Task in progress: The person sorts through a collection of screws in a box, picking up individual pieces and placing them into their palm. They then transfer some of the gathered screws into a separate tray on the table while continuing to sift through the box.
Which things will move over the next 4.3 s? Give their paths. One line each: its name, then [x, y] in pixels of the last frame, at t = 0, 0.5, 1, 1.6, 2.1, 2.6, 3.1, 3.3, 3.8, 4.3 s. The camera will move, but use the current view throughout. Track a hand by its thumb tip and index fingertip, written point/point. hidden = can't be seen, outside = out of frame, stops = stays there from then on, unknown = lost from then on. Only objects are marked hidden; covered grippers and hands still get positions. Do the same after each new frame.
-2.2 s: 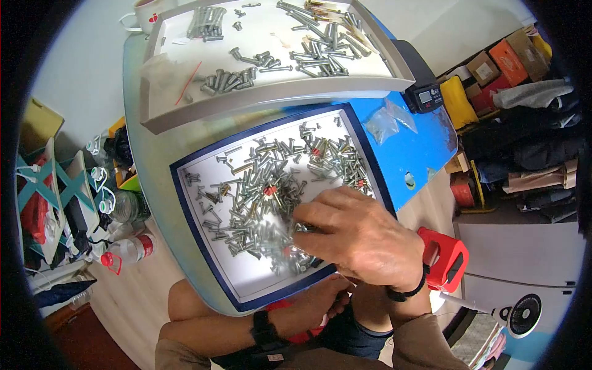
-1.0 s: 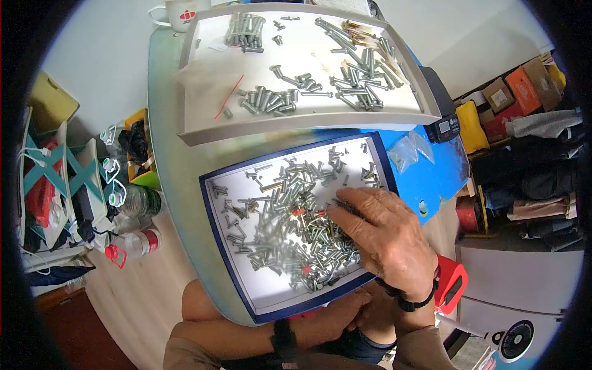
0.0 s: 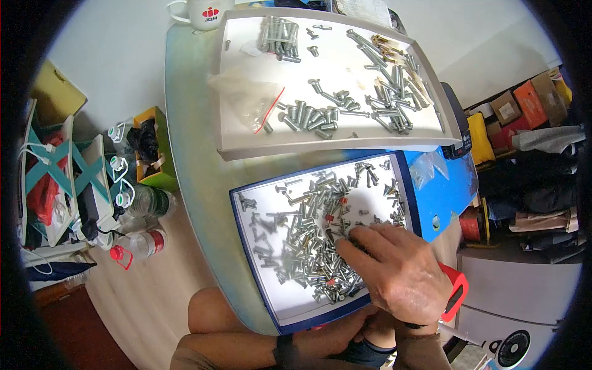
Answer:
handful of silver screws: hidden hidden hidden [377, 314] [375, 316] [374, 317] [370, 318] stops
large pile of mixed small screws: [324, 236] [322, 240] [340, 237] [348, 237] [342, 237] stops
left hand: [380, 310]/[378, 318] [387, 302]/[392, 311] [387, 298]/[388, 311] [388, 296]/[390, 307] [388, 298]/[388, 309] [383, 297]/[387, 307] [381, 300]/[385, 310] stops
right hand: [362, 270]/[351, 240] [375, 265]/[364, 238] [405, 263]/[402, 238] [409, 241]/[406, 219] [395, 243]/[389, 226] [388, 256]/[383, 238] [405, 249]/[400, 232] [394, 258]/[388, 243] [402, 250]/[395, 236] [392, 251]/[388, 237]

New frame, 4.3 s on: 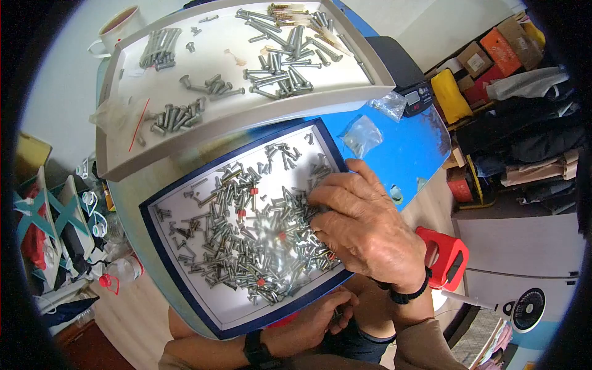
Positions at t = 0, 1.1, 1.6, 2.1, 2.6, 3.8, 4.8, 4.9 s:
handful of silver screws: [338, 314] [345, 328] [351, 322] [376, 317] [356, 293] [360, 307] [348, 311] [348, 310]
left hand: [349, 292]/[355, 301] [356, 306]/[361, 317] [360, 302]/[363, 311] [388, 298]/[388, 306] [362, 274]/[367, 280] [363, 279]/[379, 290] [349, 283]/[365, 293] [349, 280]/[365, 295]
right hand: [331, 239]/[319, 223] [335, 229]/[321, 217] [343, 258]/[327, 253] [386, 233]/[376, 233] [377, 237]/[375, 224] [348, 230]/[345, 216] [313, 224]/[298, 203] [311, 244]/[296, 226]

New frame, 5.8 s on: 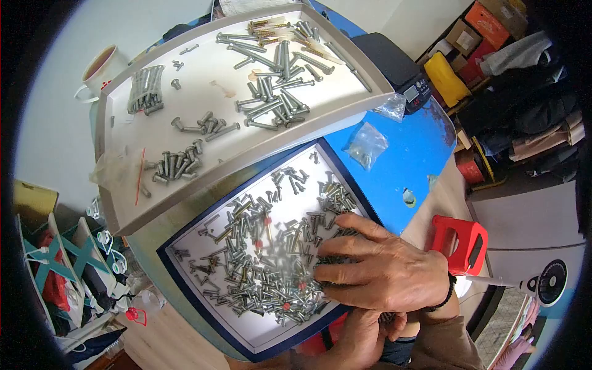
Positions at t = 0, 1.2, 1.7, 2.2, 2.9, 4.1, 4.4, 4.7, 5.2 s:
handful of silver screws: [387, 317] [385, 321] [376, 326] [373, 325] [376, 315] [374, 328] [352, 316] [343, 311] [339, 305]
left hand: [381, 284]/[398, 303] [370, 294]/[420, 269] [368, 295]/[411, 285] [380, 301]/[397, 277] [377, 302]/[398, 272] [377, 308]/[407, 292] [348, 295]/[379, 275] [325, 288]/[365, 267] [307, 287]/[344, 267]
right hand: [356, 307]/[338, 292] [332, 229]/[311, 207] [347, 226]/[328, 202] [367, 227]/[357, 200] [368, 202]/[347, 182] [365, 222]/[347, 198] [339, 210]/[314, 189] [338, 213]/[334, 202] [361, 303]/[359, 283]

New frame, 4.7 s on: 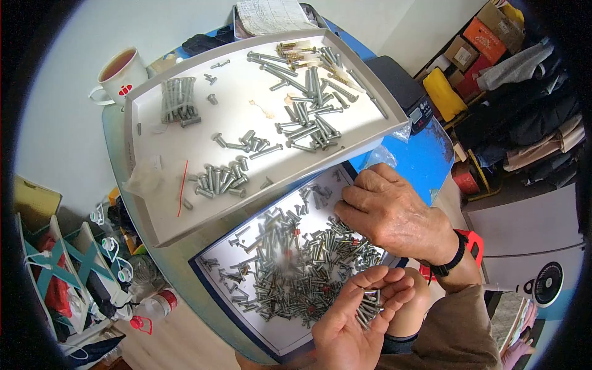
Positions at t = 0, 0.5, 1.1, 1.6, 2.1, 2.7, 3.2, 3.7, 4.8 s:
handful of silver screws: [368, 307] [364, 302] [397, 326] [414, 341] [408, 355] hidden hidden hidden hidden
large pile of mixed small screws: [301, 266] [301, 266] [301, 266] [295, 270] [296, 269] [291, 277] [287, 282] [287, 275] [294, 272]
left hand: [352, 288]/[385, 269] [334, 289]/[367, 270] [406, 294]/[425, 297] [423, 318]/[433, 316] [419, 340]/[429, 341] [413, 347]/[421, 349] [405, 356]/[412, 362] [400, 357]/[407, 360] [398, 352]/[407, 356]
right hand: [358, 224]/[354, 214] [384, 298]/[382, 281] [376, 240]/[362, 221] [358, 300]/[334, 288] [354, 276]/[342, 256] [327, 302]/[314, 292] [325, 304]/[311, 296] [321, 298]/[304, 286] [343, 274]/[333, 267]

